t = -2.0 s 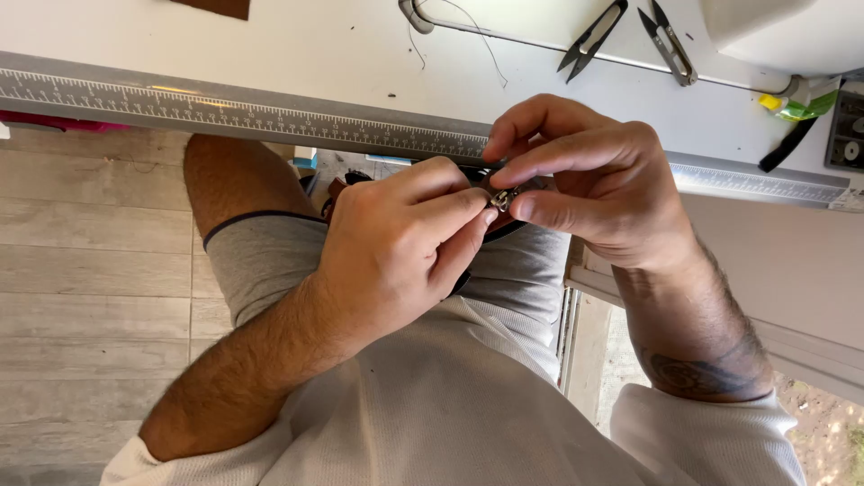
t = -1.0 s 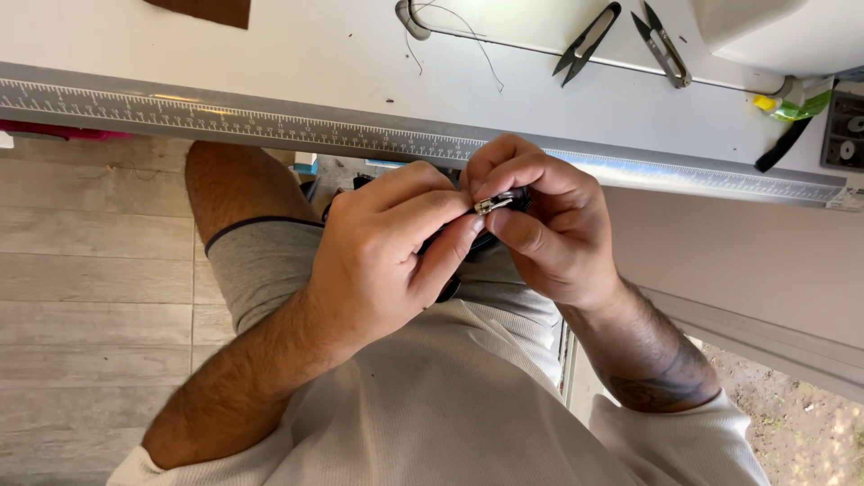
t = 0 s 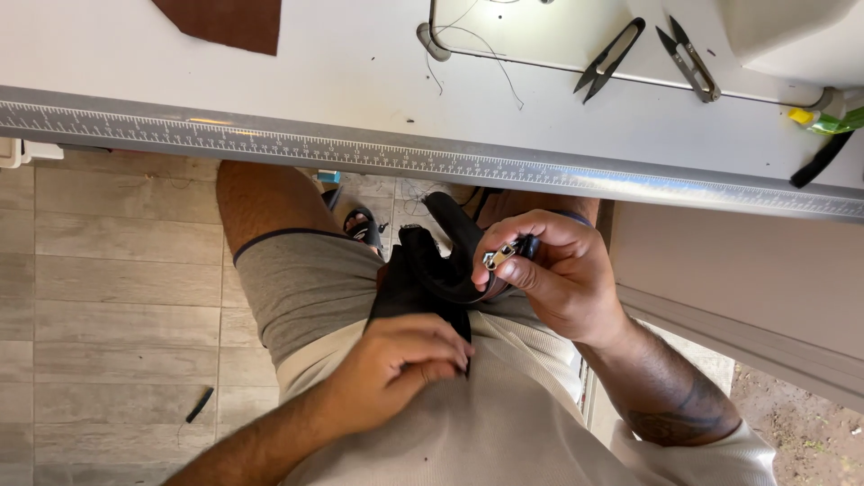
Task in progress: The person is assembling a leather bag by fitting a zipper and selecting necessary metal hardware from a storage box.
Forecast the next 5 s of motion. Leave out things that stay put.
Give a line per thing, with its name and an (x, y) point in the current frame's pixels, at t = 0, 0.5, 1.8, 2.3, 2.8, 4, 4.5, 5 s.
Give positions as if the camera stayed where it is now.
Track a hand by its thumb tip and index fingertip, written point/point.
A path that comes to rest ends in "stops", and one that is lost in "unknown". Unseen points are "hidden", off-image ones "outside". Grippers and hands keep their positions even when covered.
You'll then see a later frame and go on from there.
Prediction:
brown leather bag panel with black zipper and lining: (425, 281) (457, 272) (459, 269) (465, 259) (464, 261) (492, 255) (502, 233) (506, 234)
left hand: (460, 364)/(464, 369) (456, 270)/(449, 274) (474, 261)/(471, 265) (471, 251)/(470, 252) (470, 254)/(468, 255) (477, 255)/(474, 247) (493, 265)/(487, 252) (487, 266)/(487, 255)
right hand: (498, 266)/(490, 245) (491, 265)/(479, 240) (484, 275)/(486, 260) (487, 267)/(507, 224) (488, 264)/(508, 223) (513, 240)/(547, 202) (532, 285)/(550, 258) (532, 264)/(554, 239)

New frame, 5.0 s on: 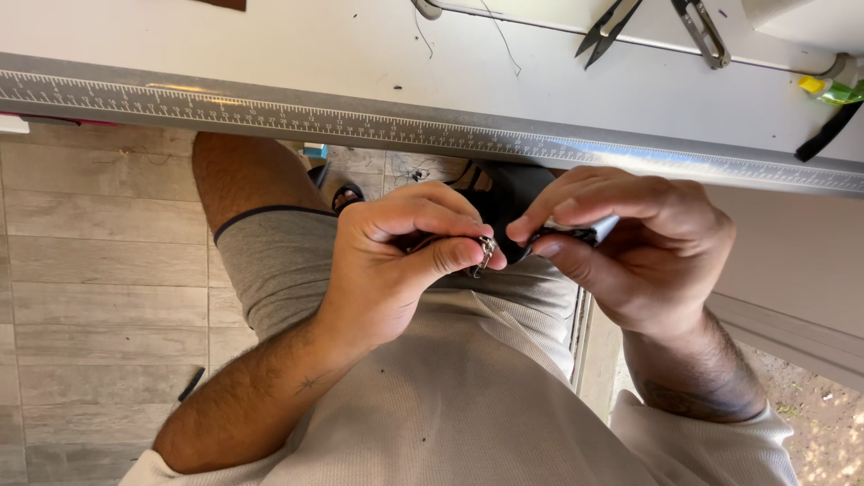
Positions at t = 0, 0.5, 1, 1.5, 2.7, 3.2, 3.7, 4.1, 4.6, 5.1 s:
silver metal zipper slider: (486, 250) (494, 248) (482, 236) (484, 236) (471, 268) (477, 246) (465, 232) (468, 245) (475, 275) (483, 257)
brown leather bag panel with black zipper and lining: (506, 216) (510, 230) (492, 246) (493, 249) (480, 270) (480, 264) (467, 256) (461, 260) (444, 273) (427, 216)
left hand: (486, 251)/(485, 239) (495, 248)/(491, 237) (483, 237)/(477, 230) (485, 236)/(478, 230) (490, 246)/(484, 246) (474, 246)/(484, 231) (464, 220)/(471, 211) (444, 232)/(453, 180) (452, 240)/(470, 195) (447, 266)/(465, 251)
right hand: (534, 248)/(559, 222) (505, 249)/(536, 192) (488, 261)/(519, 222) (494, 264)/(514, 204) (487, 259)/(484, 249) (483, 258)/(484, 233) (472, 239)/(474, 223) (481, 258)/(462, 214) (483, 286)/(456, 264) (483, 267)/(466, 244)

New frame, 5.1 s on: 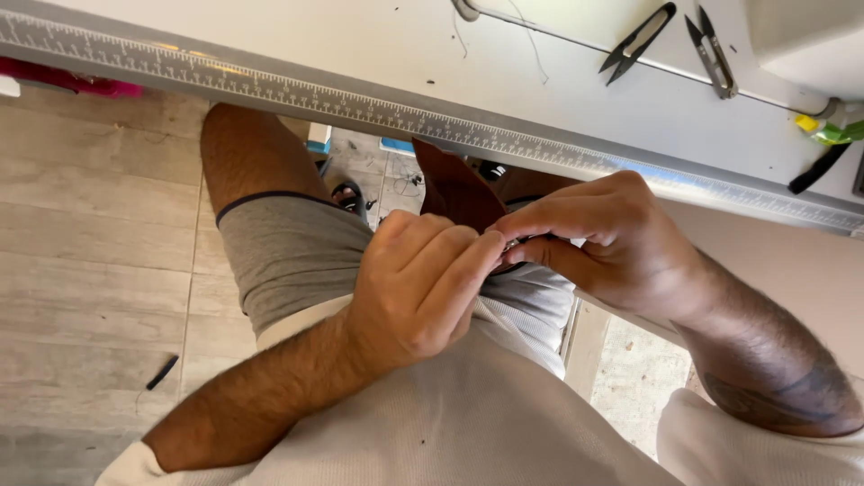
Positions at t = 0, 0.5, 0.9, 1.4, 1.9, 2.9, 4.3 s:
silver metal zipper slider: (510, 244) (513, 230) (511, 230) (508, 230) (504, 230) (520, 207) hidden
brown leather bag panel with black zipper and lining: (462, 198) (458, 165) (463, 164) (473, 165) (440, 169) (518, 223) (466, 178)
left hand: (482, 246)/(500, 233) (500, 229)/(492, 212) (495, 225)/(486, 214) (508, 237)/(511, 224) (502, 241)/(494, 211) (519, 210)/(494, 212) (483, 184)/(514, 184)
right hand: (508, 255)/(495, 230) (505, 240)/(502, 215) (506, 226)/(493, 223) (527, 235)/(518, 238) (505, 244)/(535, 206) (547, 180)/(563, 160) (521, 203)/(504, 211)

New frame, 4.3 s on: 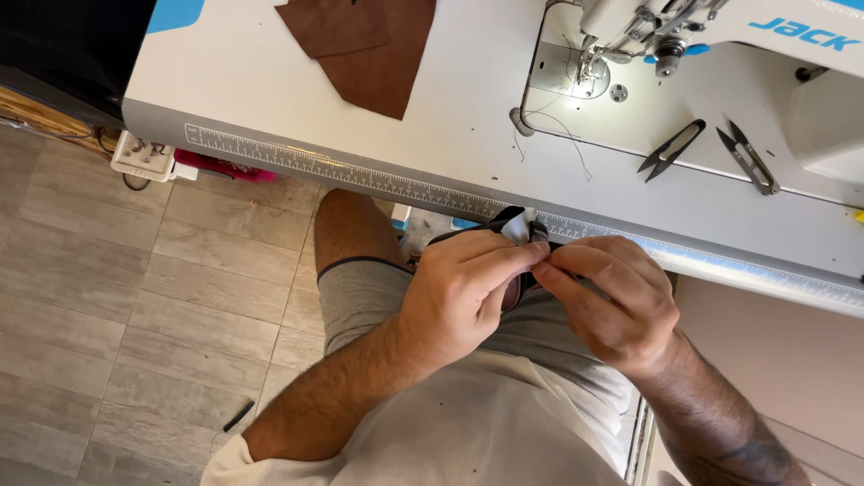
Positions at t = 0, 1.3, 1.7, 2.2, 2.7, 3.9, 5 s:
silver metal zipper slider: hidden (520, 273) (522, 266) (560, 279) (711, 266) (545, 290) (558, 238)
brown leather bag panel with black zipper and lining: (510, 250) (508, 254) (505, 236) (431, 236) (426, 173) (431, 193) (521, 256)
left hand: (523, 254)/(547, 255) (479, 234)/(484, 186) (492, 231)/(483, 158) (355, 171)/(329, 112) (323, 92)/(307, 53) (444, 159)/(487, 16) (524, 246)/(532, 241)
right hand: (552, 270)/(540, 276) (539, 284)/(522, 282) (541, 269)/(532, 270) (582, 267)/(569, 278) (727, 252)/(717, 273) (548, 298)/(547, 283) (552, 257)/(549, 233)

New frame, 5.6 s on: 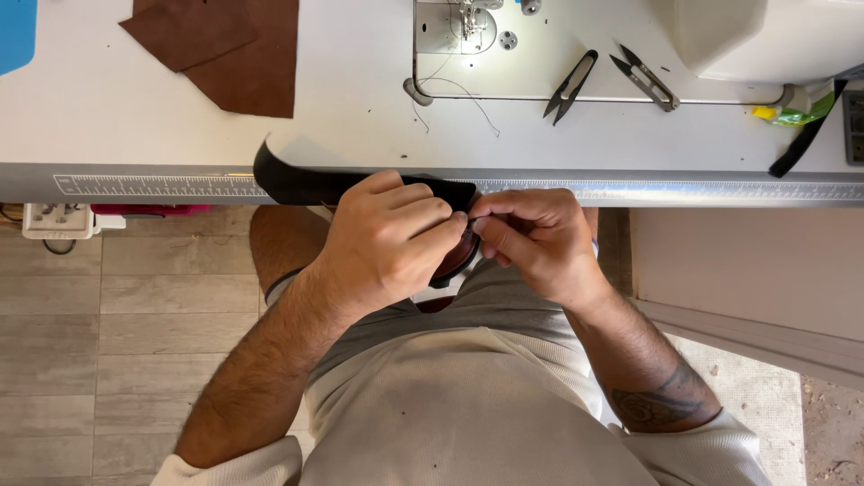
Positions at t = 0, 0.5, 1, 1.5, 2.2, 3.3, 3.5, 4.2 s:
silver metal zipper slider: hidden hidden hidden (516, 229) (494, 209) (487, 242) (485, 247) (487, 250)
brown leather bag panel with black zipper and lining: (448, 229) (424, 199) (458, 234) (464, 229) (476, 261) (479, 268) stops
left hand: (456, 210)/(456, 236) (446, 218)/(448, 241) (452, 225)/(456, 221) (458, 223)/(455, 225) (476, 248)/(443, 230) (478, 248)/(462, 226) (483, 251)/(465, 228) (472, 244)/(458, 238)
right hand: (476, 223)/(472, 222) (469, 226)/(470, 224) (532, 202)/(526, 196) (516, 235)/(510, 221) (498, 209)/(498, 203) (488, 250)/(490, 235) (488, 255)/(489, 241) (495, 255)/(501, 253)

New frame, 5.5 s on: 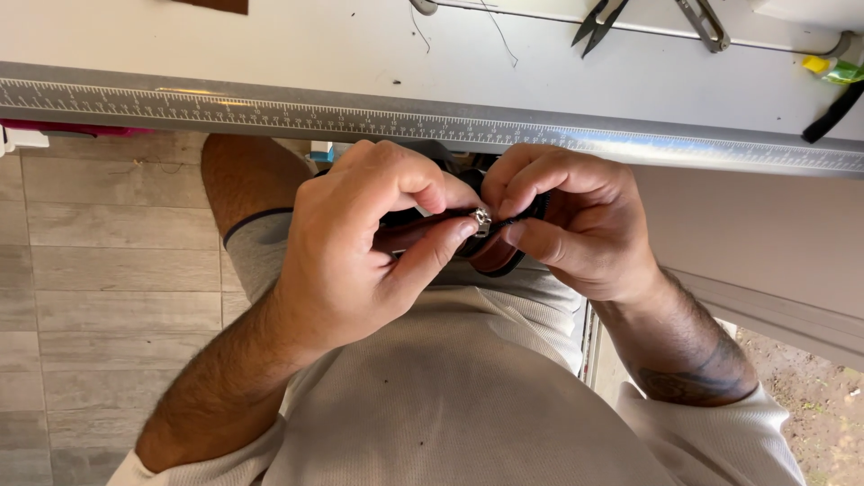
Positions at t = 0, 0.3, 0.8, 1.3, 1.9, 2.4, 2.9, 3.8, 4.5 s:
silver metal zipper slider: (481, 221) (478, 222) (459, 236) (449, 245) (454, 250) (458, 261) (458, 251) (447, 250) (449, 252)
brown leather bag panel with black zipper and lining: (479, 240) (476, 242) (468, 250) (451, 254) (451, 238) (463, 229) (451, 222) (450, 219) (440, 210)
left hand: (473, 213)/(434, 211) (469, 216)/(434, 210) (450, 221)/(416, 212) (435, 240)/(400, 211) (437, 245)/(410, 219) (451, 255)/(416, 225) (452, 252)/(418, 213) (447, 229)/(439, 243) (450, 247)/(442, 241)
right hand: (505, 230)/(510, 219) (503, 231)/(508, 216) (490, 232)/(483, 213) (474, 249)/(483, 201) (466, 255)/(468, 208) (452, 253)/(453, 245) (458, 240)/(460, 236) (463, 252)/(454, 215) (453, 246)/(456, 218)

